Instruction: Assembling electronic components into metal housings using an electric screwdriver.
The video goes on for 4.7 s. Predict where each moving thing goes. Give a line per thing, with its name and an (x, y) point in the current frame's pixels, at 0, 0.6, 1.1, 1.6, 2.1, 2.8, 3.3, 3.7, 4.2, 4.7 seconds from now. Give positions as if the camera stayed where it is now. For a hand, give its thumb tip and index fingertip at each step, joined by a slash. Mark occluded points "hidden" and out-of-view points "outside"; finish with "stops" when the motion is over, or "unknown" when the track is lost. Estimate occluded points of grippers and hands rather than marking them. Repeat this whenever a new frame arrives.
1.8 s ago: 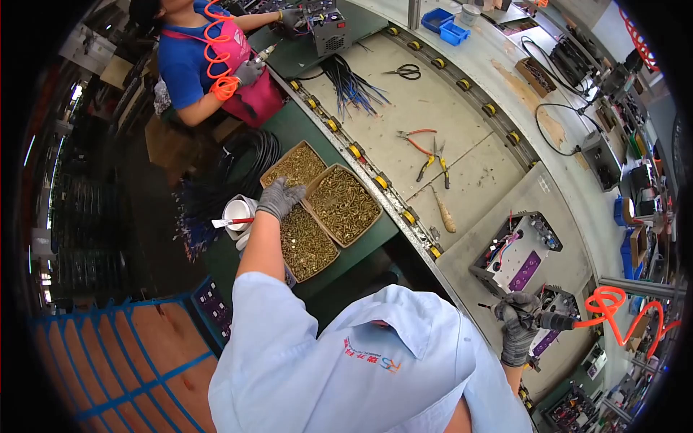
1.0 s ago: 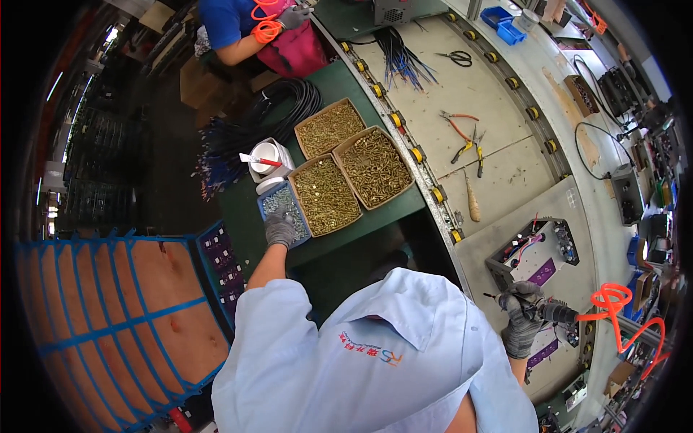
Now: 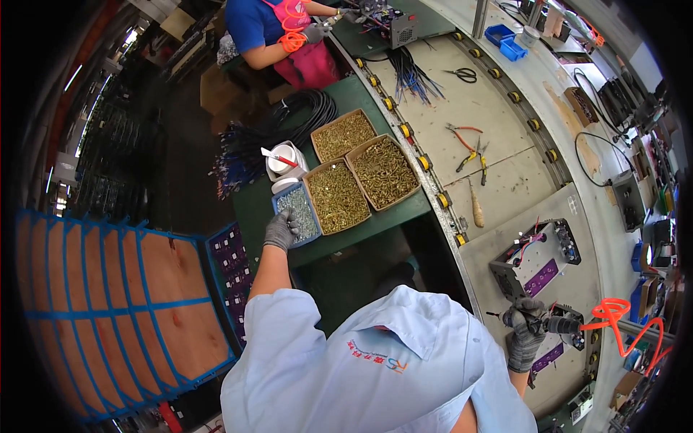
power screwdriver with orange coiled hose: (539, 322) (601, 332) (611, 329) (607, 323) (589, 283) (577, 272) (591, 313) (589, 316) (591, 326) (568, 302)
left hand: (288, 210)/(291, 211) (473, 224)/(478, 226) (529, 249)/(524, 262) (530, 254)/(516, 270) (509, 284)/(489, 277) (506, 254)/(505, 259) (516, 247)/(512, 254) (527, 241)/(518, 254) (524, 253)/(510, 264) (495, 247)/(490, 256)
right hand: (515, 313)/(524, 306) (583, 326)/(590, 306) (602, 329)/(618, 315) (600, 313)/(612, 304) (576, 262)/(584, 257) (559, 251)/(567, 248) (580, 295)/(592, 289) (578, 298)/(591, 290) (581, 309)/(594, 305) (551, 276)/(560, 272)

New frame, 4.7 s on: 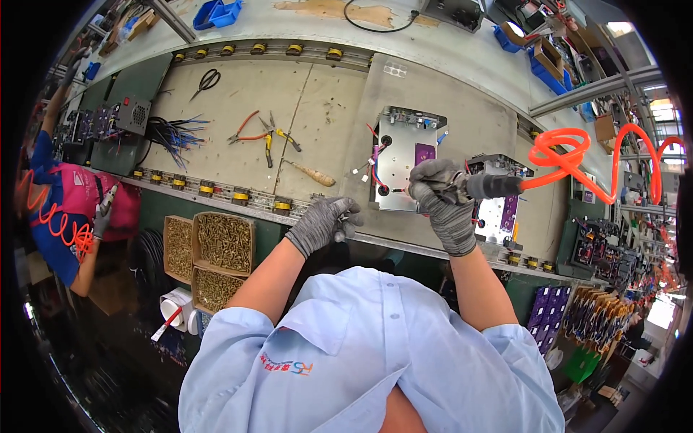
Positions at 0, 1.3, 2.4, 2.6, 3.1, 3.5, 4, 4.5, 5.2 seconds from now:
power screwdriver with orange coiled hose: (466, 187) (588, 291) (562, 209) (553, 203) (568, 216) (584, 266) (584, 270) (588, 276) (588, 269)
left hand: (351, 203)/(358, 209) (488, 236)/(483, 251) (486, 243)/(464, 243) (484, 238)/(463, 238) (469, 233)/(468, 226) (475, 238)/(474, 233) (485, 232)/(483, 241) (488, 225)/(487, 234) (489, 222)/(487, 241)
right hand: (420, 183)/(425, 171) (578, 292)/(589, 275) (536, 199)/(543, 189) (522, 199)/(529, 191) (542, 209)/(548, 198) (567, 263)/(576, 246) (568, 268)/(580, 253) (572, 275)/(584, 261) (575, 269)/(584, 253)

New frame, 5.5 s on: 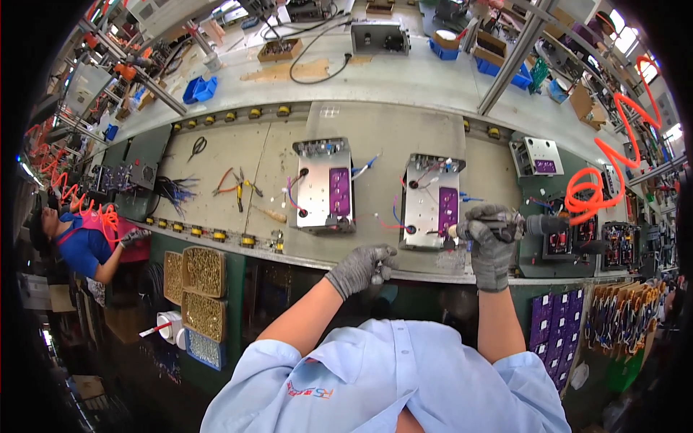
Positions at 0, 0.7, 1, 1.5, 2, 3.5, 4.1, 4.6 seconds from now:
power screwdriver with orange coiled hose: (507, 227) (490, 215) (477, 211) (456, 219) (556, 287) (454, 324) (484, 292) (484, 292)
purple circuit board: hidden hidden hidden hidden hidden hidden (500, 394) (494, 408)
purple circuit board: hidden hidden hidden hidden hidden hidden (495, 412) (493, 389)
left hand: (387, 248)/(394, 253) (369, 262)/(378, 270) (364, 262)/(372, 273) (382, 234)/(389, 245) (425, 193)/(423, 186) (200, 330)/(209, 334) (221, 280)/(224, 282) (193, 317)/(191, 316)
right hand: (475, 221)/(482, 210) (453, 215)/(463, 201) (439, 215)/(443, 201) (424, 225)/(430, 211) (516, 265)/(532, 259) (463, 314)/(469, 309) (480, 400)/(474, 400) (486, 411)/(489, 409)

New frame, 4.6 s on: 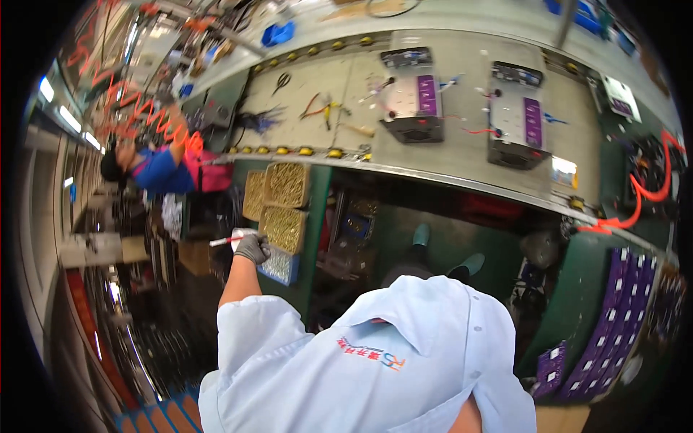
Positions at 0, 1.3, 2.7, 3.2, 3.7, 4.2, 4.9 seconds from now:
power screwdriver with orange coiled hose: (567, 228) (567, 228) hidden hidden (579, 248) (587, 241) (507, 70)
purple circuit board: (547, 381) (336, 113) (412, 94) stops
purple circuit board: (552, 358) (382, 91) (530, 106) (507, 111) stops
left hand: (265, 236)/(263, 234) (349, 138)/(347, 140) (382, 120)/(374, 115) (298, 194)/(287, 184) (285, 190)/(287, 194) (279, 191)/(282, 190) (269, 199)/(271, 194)
right hand: (538, 384)/(542, 382) (372, 112)/(382, 96) (518, 118)/(544, 99) (515, 117)/(532, 112) (574, 248)/(581, 247) (591, 245)/(597, 242) (508, 56)/(507, 47)

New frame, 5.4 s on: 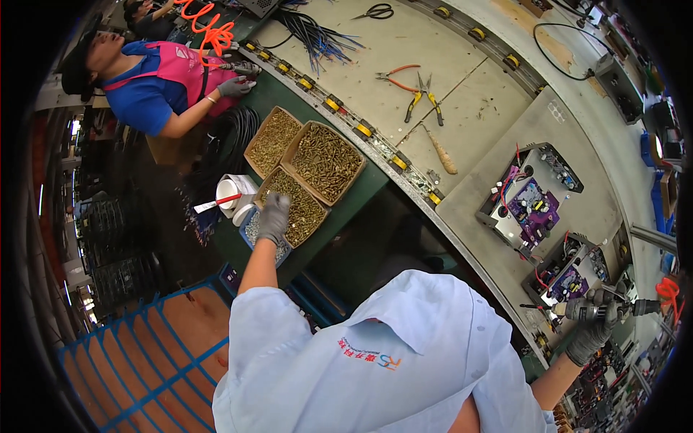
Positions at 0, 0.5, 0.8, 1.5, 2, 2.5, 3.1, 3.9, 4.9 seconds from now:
power screwdriver with orange coiled hose: (598, 310) (608, 292) (626, 286) (638, 296) (627, 305) (623, 312) (614, 313) (614, 313) (594, 290)
left hand: (283, 199)/(279, 197) (282, 200)/(286, 203) (250, 162)/(268, 166) (555, 202)/(548, 212) (550, 227)/(536, 235) (551, 226)/(535, 238) (545, 209)/(537, 225) (508, 214)/(514, 198) (507, 218)/(510, 204)
right hand: (610, 305)/(615, 283) (622, 281)/(628, 260) (636, 294)/(645, 266) (645, 312)/(660, 295) (632, 316)/(648, 300) (630, 323)/(643, 309) (626, 322)/(636, 313) (616, 308)/(628, 303) (581, 262)/(595, 256)

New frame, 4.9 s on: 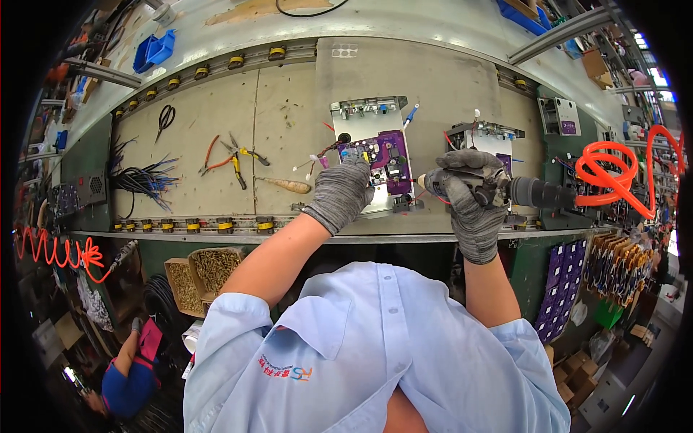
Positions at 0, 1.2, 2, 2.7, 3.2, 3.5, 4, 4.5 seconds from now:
power screwdriver with orange coiled hose: (489, 188) (501, 190) (500, 185) (518, 181) (499, 175) (475, 175) (456, 174) (440, 189)
left hand: (368, 190)/(360, 176) (331, 142)/(361, 165) (354, 169)/(369, 176) (358, 175)/(372, 193) (334, 157)/(338, 168) (344, 160)/(345, 167) (349, 146)/(364, 153) (349, 146)/(363, 151)
right hand: (447, 179)/(459, 157) (471, 197)/(498, 150) (475, 192)/(501, 143) (516, 183)/(532, 142) (478, 175)/(495, 141) (433, 171)/(446, 148) (408, 171)/(421, 145) (387, 189)/(403, 166)

